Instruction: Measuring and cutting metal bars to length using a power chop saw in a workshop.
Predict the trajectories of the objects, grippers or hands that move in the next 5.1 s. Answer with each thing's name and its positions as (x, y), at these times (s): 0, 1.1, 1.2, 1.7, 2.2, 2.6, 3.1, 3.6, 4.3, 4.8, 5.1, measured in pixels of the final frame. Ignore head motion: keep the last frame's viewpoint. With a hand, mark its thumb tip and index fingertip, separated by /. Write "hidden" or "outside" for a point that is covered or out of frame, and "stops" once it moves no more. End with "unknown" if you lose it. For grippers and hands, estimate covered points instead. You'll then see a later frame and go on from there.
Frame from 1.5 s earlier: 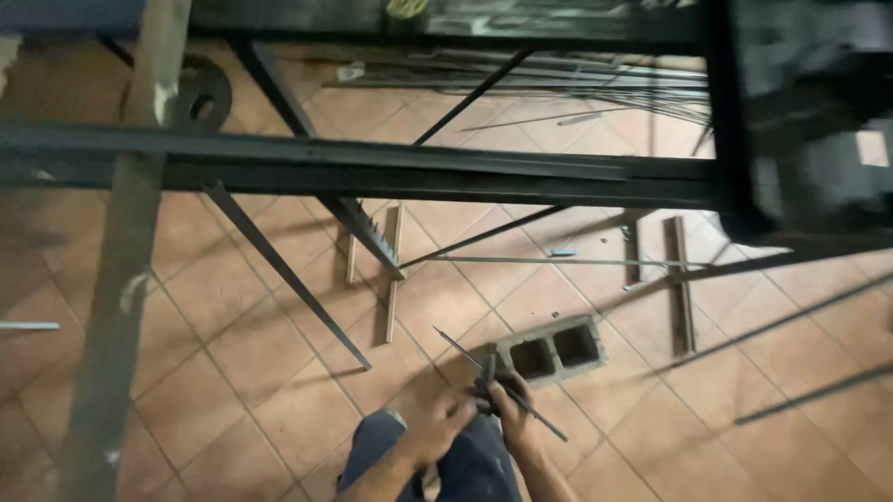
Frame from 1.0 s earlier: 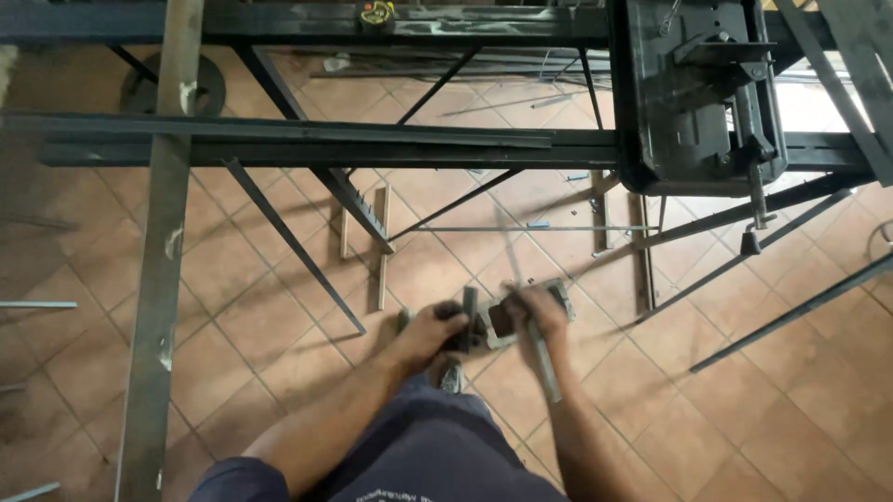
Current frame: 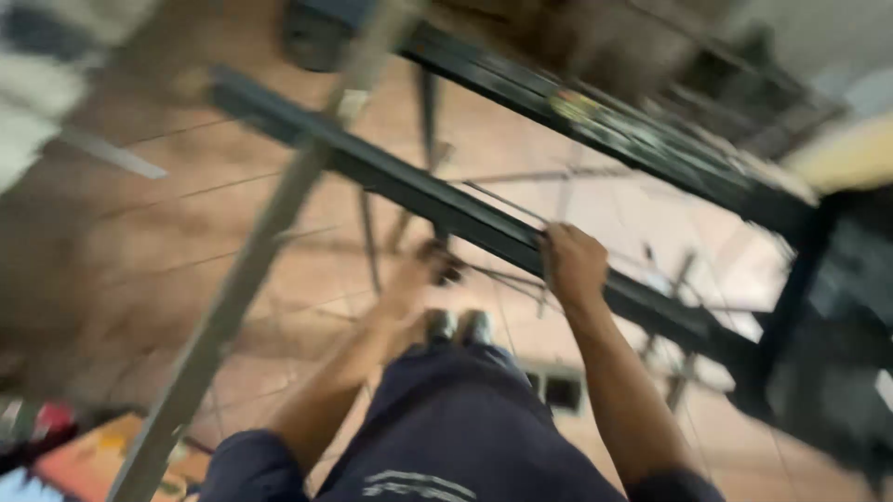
thin pointed metal rod: (558, 244) (770, 321) (717, 289) (567, 252) (562, 274) (493, 228) (481, 226) (476, 234) (482, 256) (463, 262) (456, 264)
short angle iron piece: (444, 265) (438, 259) (398, 236) (376, 221) (401, 214) (400, 208) (403, 199) stops
long dark steel bar: (433, 195) (575, 292) (590, 286) (546, 253) (511, 221) (448, 174) (466, 186) (494, 194) (523, 217) (525, 222) (528, 224)
left hand: (450, 263)/(452, 258) (447, 254)/(439, 246) (415, 248)/(403, 236) (389, 233)/(375, 226) (403, 221)/(396, 207) (397, 222)/(391, 200) (404, 206)/(401, 192) (406, 209)/(402, 197) stops
right hand: (543, 237)/(549, 237) (755, 309)/(741, 288) (686, 265)/(671, 247) (539, 249)/(552, 245) (553, 246)/(546, 240) (481, 213)/(472, 214) (444, 212)/(447, 216) (427, 212)/(429, 202) (422, 209)/(429, 203) (401, 205)/(412, 217) (400, 202)/(414, 219)

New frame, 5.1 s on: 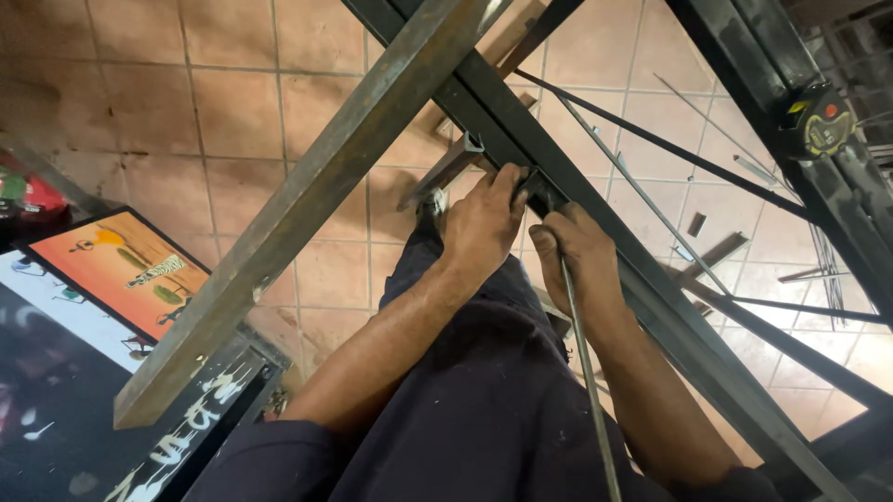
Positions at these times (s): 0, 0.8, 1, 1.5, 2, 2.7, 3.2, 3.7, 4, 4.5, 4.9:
thin pointed metal rod: (583, 349) (586, 354) (580, 354) (604, 439) outside outside outside outside outside outside outside
short angle iron piece: (525, 183) (520, 188) (518, 184) (572, 296) outside outside outside (803, 496) outside outside outside
long dark steel bar: (712, 365) (707, 369) (705, 374) (716, 392) (790, 441) (751, 353) (642, 315) (835, 455) (830, 486) outside outside
left hand: (525, 197)/(521, 178) (523, 196)/(512, 174) (524, 197)/(513, 172) (583, 300)/(577, 280) outside/(828, 476) (756, 392)/(749, 364) (671, 336)/(668, 316) (809, 499)/(835, 500) (824, 495)/(859, 497) (824, 494)/(845, 491) outside
right hand: (535, 228)/(540, 245) (537, 231)/(535, 246) (525, 251)/(526, 261) (572, 329)/(568, 321) outside outside outside outside outside outside outside

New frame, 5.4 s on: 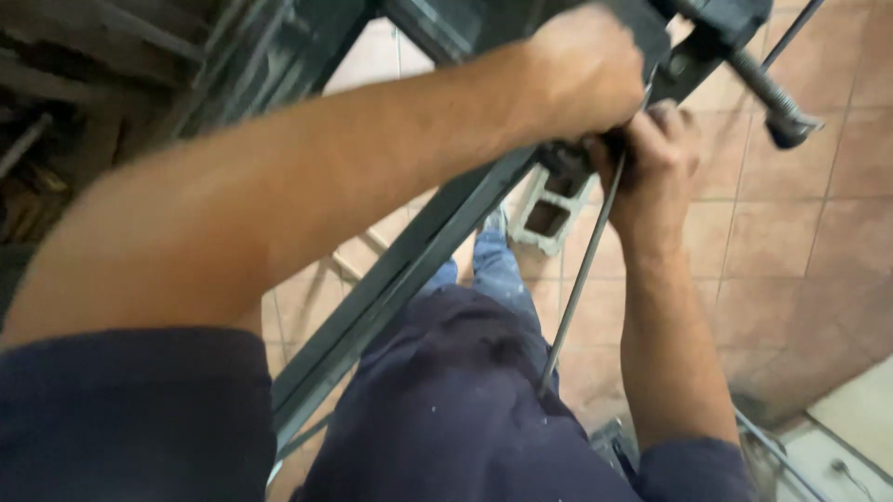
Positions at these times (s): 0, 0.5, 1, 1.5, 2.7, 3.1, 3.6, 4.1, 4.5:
thin pointed metal rod: (596, 240) (702, 364) (705, 347) (699, 328) (736, 322) (769, 318) (568, 311) (529, 380) (493, 383)
short angle iron piece: (603, 137) (605, 151) (589, 162) (596, 153) (596, 142) (672, 178) (457, 206) (447, 278) (417, 298)
long dark steel bar: (374, 318) (370, 331) (369, 341) (370, 328) (374, 313) (323, 408) (265, 408) (107, 333) (106, 339)
left hand: (599, 117)/(593, 118) (607, 103)/(598, 106) (594, 142)/(603, 119) (620, 124)/(617, 116) (615, 96)/(605, 97) (653, 156)/(639, 152) (305, 369)/(290, 368) (159, 292)/(140, 299) (164, 276)/(144, 281)
right hand: (590, 130)/(610, 133) (604, 231)/(595, 219) (568, 185)/(576, 181) (575, 186)/(584, 176) (592, 196)/(594, 202) (631, 196)/(642, 167) (464, 222)/(458, 219) (443, 293)/(440, 291) (418, 314)/(416, 306)

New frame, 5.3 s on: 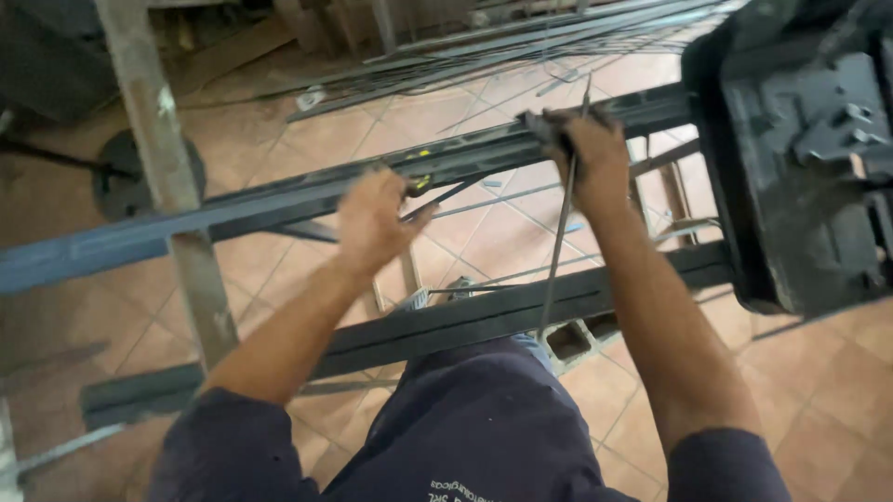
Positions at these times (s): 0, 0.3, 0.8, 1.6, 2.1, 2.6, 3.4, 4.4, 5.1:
thin pointed metal rod: (564, 216) (550, 172) (563, 163) (552, 170) (528, 187) (550, 180) (656, 391) outside outside
short angle iron piece: (541, 130) (534, 107) (551, 99) (546, 108) (538, 103) (565, 90) (641, 288) outside outside
long dark steel bar: (300, 195) (276, 201) (337, 183) (357, 180) (359, 184) (388, 173) (319, 193) (371, 91) (371, 91)
long dark steel bar: (812, 319) (812, 319) (812, 319) (812, 319) (812, 319) (812, 319) (812, 319) (812, 319) (861, 256)
black and yellow tape measure: (416, 179) (416, 179) (247, 228) (237, 240) (83, 309) (72, 245) hidden hidden hidden
left hand: (436, 214)/(414, 189) (438, 206)/(391, 193) (278, 216)/(237, 220) (265, 233)/(219, 241) (138, 294)/(74, 307) (110, 261)/(20, 273) (327, 209)/(306, 178) outside outside/(859, 224)
right hand: (542, 144)/(555, 133) (545, 123)/(559, 117) (552, 109)/(570, 119) (546, 119)/(564, 126) (530, 122)/(551, 119) (563, 102)/(572, 94) (628, 301)/(639, 287) outside outside

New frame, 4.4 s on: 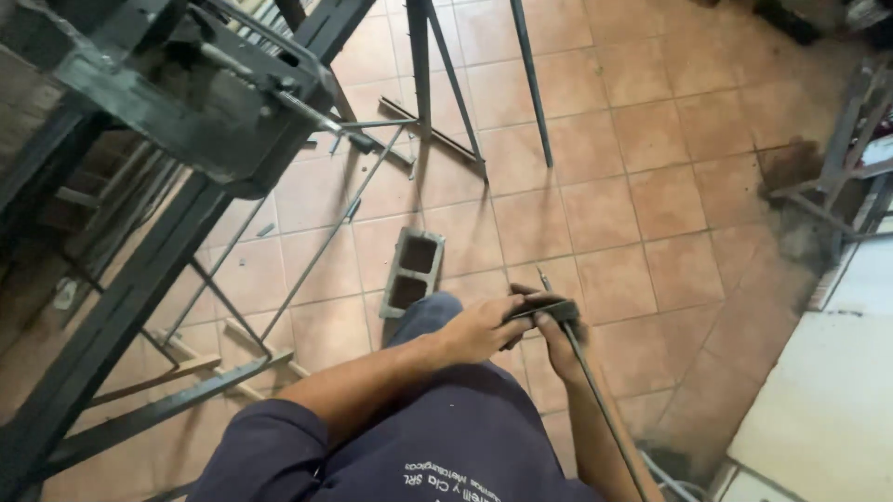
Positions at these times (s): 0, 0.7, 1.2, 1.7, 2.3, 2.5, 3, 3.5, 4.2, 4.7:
thin pointed metal rod: (597, 397) (698, 113) (676, 70) (548, 187) (195, 334) (139, 365) (110, 346) (273, 306) (264, 212) (252, 199)
short angle iron piece: (544, 310) (668, 107) (643, 74) (515, 216) (162, 340) (87, 348) (70, 332) (252, 251) (252, 173) (221, 168)
long dark steel bar: (449, 72) (459, 31) (492, 44) (413, 344) (86, 479) (3, 476) outside outside outside outside
left hand: (528, 322)/(521, 330) (455, 27)/(433, 48) (483, 61)/(469, 69) (401, 294)/(425, 293) (34, 460)/(84, 445) outside/(28, 452) (63, 400)/(48, 406) (86, 390)/(70, 385) (118, 330)/(104, 320) (199, 174)/(191, 143)
right hand: (540, 316)/(533, 299) (666, 103)/(657, 106) (643, 70)/(635, 80) (500, 214)/(503, 218) (168, 351)/(166, 325) (88, 354)/(89, 334) (82, 339)/(81, 320) (248, 261)/(251, 248) (259, 177)/(260, 169) (244, 174)/(247, 167)

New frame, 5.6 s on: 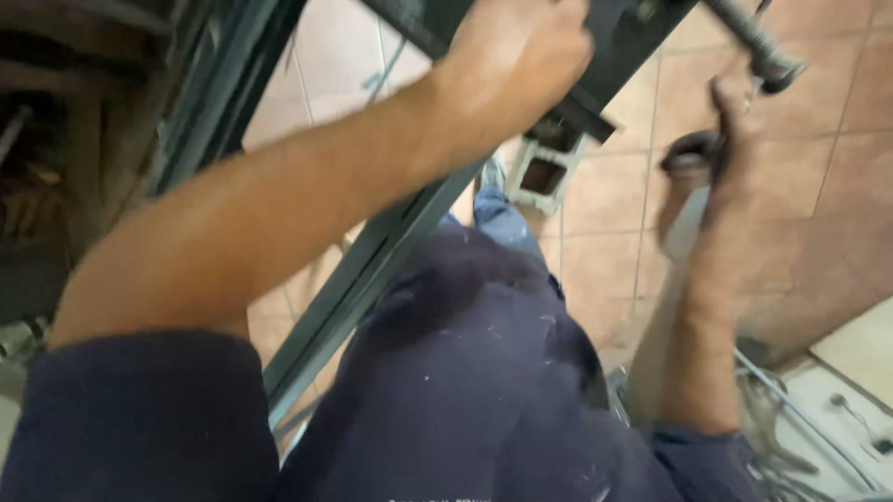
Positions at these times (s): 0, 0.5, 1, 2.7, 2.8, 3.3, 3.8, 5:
thin pointed metal rod: (691, 223) (709, 266) (716, 260) (747, 270) (721, 256) (503, 292) outside outside
short angle iron piece: (583, 117) (590, 112) (595, 107) (628, 115) (631, 98) (381, 260) (258, 459) (211, 474)
long dark steel bar: (370, 286) (378, 287) (385, 289) (397, 281) (395, 276) (329, 362) (239, 453) (246, 431)
right hand: (723, 81)/(716, 118) (578, 141)/(589, 137) (588, 140)/(603, 142) (737, 135)/(711, 113) (677, 126)/(681, 80) (373, 272)/(377, 254) outside/(186, 464) outside

